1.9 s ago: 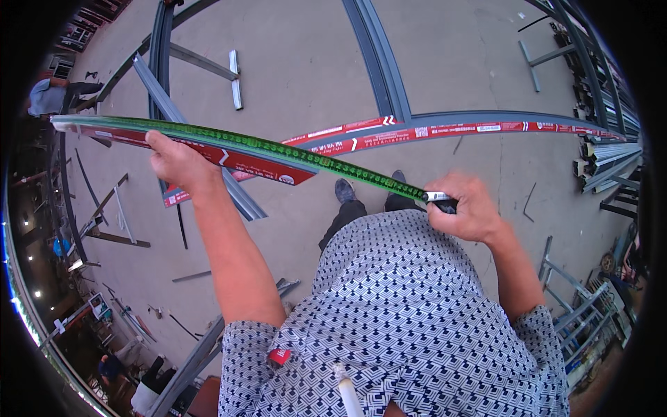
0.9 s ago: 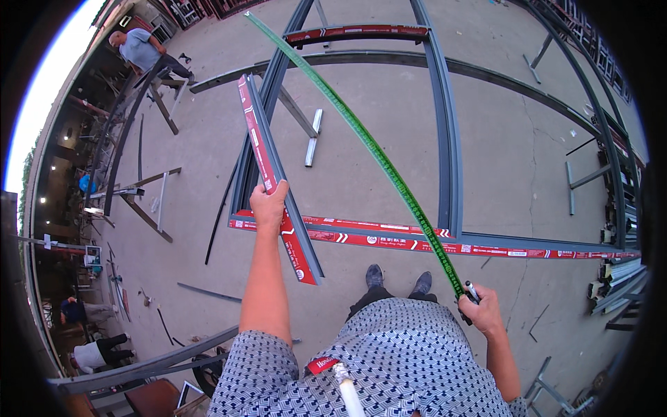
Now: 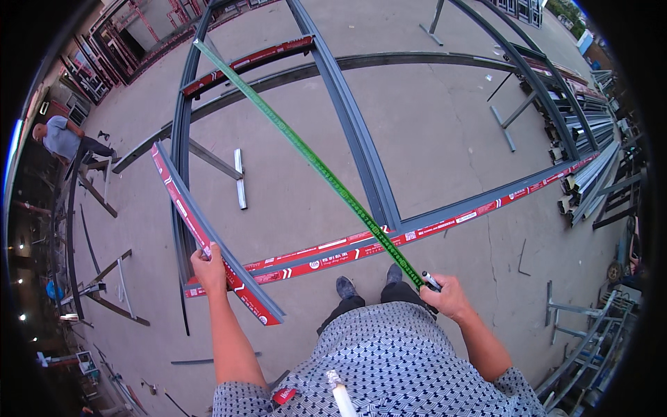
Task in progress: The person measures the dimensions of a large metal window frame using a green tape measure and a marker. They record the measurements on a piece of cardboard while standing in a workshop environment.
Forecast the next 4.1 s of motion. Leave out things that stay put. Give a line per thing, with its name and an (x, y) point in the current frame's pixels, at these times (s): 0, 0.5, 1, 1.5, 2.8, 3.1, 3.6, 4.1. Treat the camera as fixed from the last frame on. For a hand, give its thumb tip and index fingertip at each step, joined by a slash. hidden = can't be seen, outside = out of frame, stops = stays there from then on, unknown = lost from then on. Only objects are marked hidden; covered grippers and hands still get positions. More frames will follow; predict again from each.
green tape measure: (323, 170) (350, 159) (390, 147) (421, 158) (438, 120) (437, 120) (437, 127) (461, 178)
black and white marker: (431, 281) (449, 272) (475, 260) (485, 243) (488, 242) (487, 241) (486, 241) (491, 238)
mitred grey metal profile with red film: (203, 238) (203, 238) (200, 241) (207, 238) (342, 142) (341, 143) (343, 141) (352, 146)
left hand: (214, 243)/(202, 251) (216, 244)/(203, 254) (214, 248)/(203, 260) (206, 232)/(216, 247) (350, 147)/(346, 153) (350, 149)/(345, 154) (355, 147)/(349, 152) (361, 140)/(353, 150)
right hand: (423, 289)/(426, 292) (441, 279)/(442, 280) (465, 265)/(463, 266) (475, 249)/(471, 249) (478, 246)/(473, 244) stops

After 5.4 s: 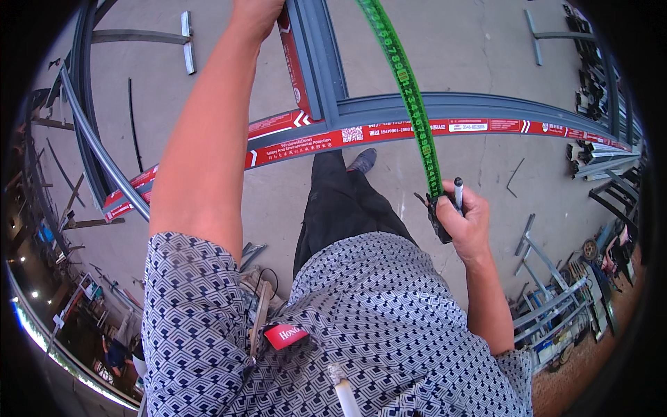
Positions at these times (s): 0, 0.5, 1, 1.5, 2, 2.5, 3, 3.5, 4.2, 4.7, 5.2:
green tape measure: (413, 99) (430, 109) (435, 110) (439, 96) (423, 79) (411, 34) outside outside (433, 80) stops
black and white marker: (459, 195) (464, 213) (461, 220) (459, 218) (456, 203) (454, 202) (459, 200) (461, 197) (456, 203) stops
mitred grey metal profile with red film: (290, 36) (314, 31) (335, 3) outside outside outside outside outside outside stops
right hand: (439, 199)/(432, 195) (444, 214)/(440, 213) (443, 220)/(442, 223) (444, 218)/(439, 209) (441, 207)/(438, 203) (440, 204)/(442, 212) (444, 200)/(442, 206) (446, 198)/(443, 202) (439, 203)/(438, 209) stops

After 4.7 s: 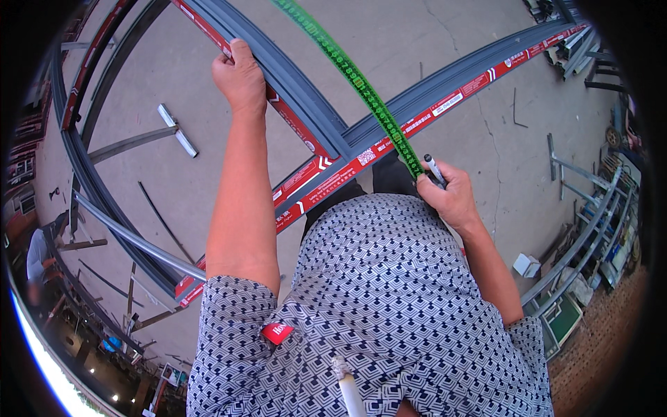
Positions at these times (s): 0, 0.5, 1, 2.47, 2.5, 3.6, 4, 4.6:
green tape measure: (357, 81) (357, 82) (355, 85) (287, 34) (286, 34) (298, 42) (297, 40) (295, 46)
black and white marker: (435, 171) (434, 173) (433, 174) (431, 181) (431, 181) (439, 203) stops
mitred grey metal profile with red film: (236, 58) (236, 56) (232, 55) (234, 46) stops
right hand: (421, 178)/(423, 182) (420, 180)/(422, 184) (420, 184)/(420, 184) (417, 189)/(421, 196) (418, 191)/(421, 197) (426, 211)/(427, 216) stops

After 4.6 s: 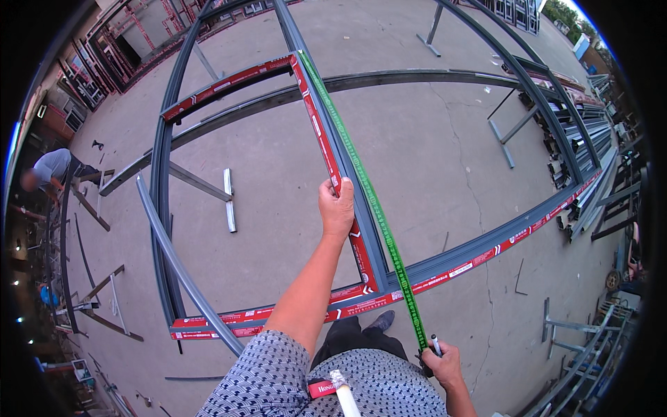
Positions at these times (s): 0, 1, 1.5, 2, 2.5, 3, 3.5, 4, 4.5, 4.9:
green tape measure: (373, 198) (378, 213) (376, 251) (373, 253) (371, 255) (360, 214) (363, 205) (363, 217) (373, 253) (372, 255)
black and white marker: (437, 345) (434, 349) (420, 353) (414, 355) stops
right hand: (425, 350)/(423, 353) (422, 353)/(426, 357) (410, 356)/(409, 355) (404, 359)/(403, 356) (401, 359)/(402, 353) (402, 360)/(404, 362) (404, 360)/(405, 358) stops

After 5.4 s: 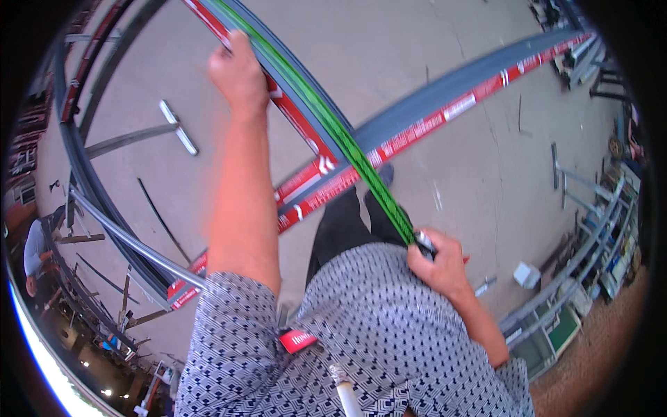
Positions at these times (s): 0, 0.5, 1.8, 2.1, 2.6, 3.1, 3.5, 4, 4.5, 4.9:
green tape measure: (321, 113) (289, 56) (289, 52) (292, 51) (295, 46) (361, 108) (366, 117) (362, 112) (331, 18) outside
black and white marker: (425, 243) (430, 238) (432, 233) (430, 231) (430, 230) (439, 229) (442, 232) (439, 231) (446, 225) (453, 208)
left hand: (240, 33)/(250, 47) (245, 35)/(245, 41) (246, 33)/(245, 39) (247, 32)/(245, 39) (252, 31)/(254, 40) (237, 29)/(247, 37) (228, 32)/(238, 38) (233, 34)/(242, 46) (249, 45)/(248, 54) (258, 52)/(254, 60)
right hand: (413, 252)/(414, 240) (415, 243)/(418, 244) (417, 241)/(417, 241) (416, 238)/(415, 237) (417, 235)/(424, 242) (424, 235)/(426, 238) (426, 238)/(425, 237) (424, 236)/(422, 231) (430, 228)/(432, 236) (434, 211)/(431, 213)

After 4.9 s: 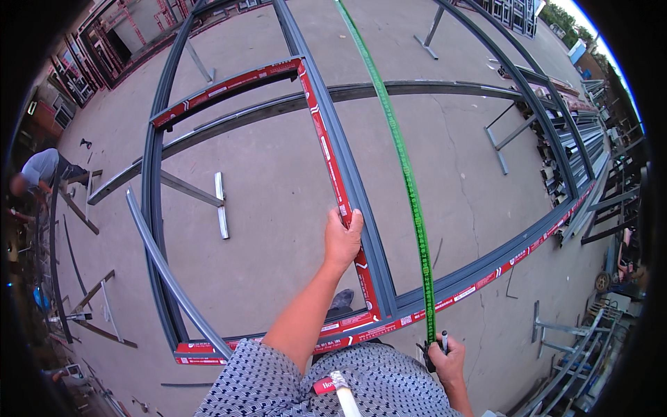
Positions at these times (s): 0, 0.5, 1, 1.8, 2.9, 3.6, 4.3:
left hand: (357, 211)/(348, 212) (360, 212)/(350, 208) (359, 213)/(351, 209) (358, 214)/(348, 208) (358, 212)/(351, 207) (359, 216)/(331, 193) (360, 216)/(332, 195)

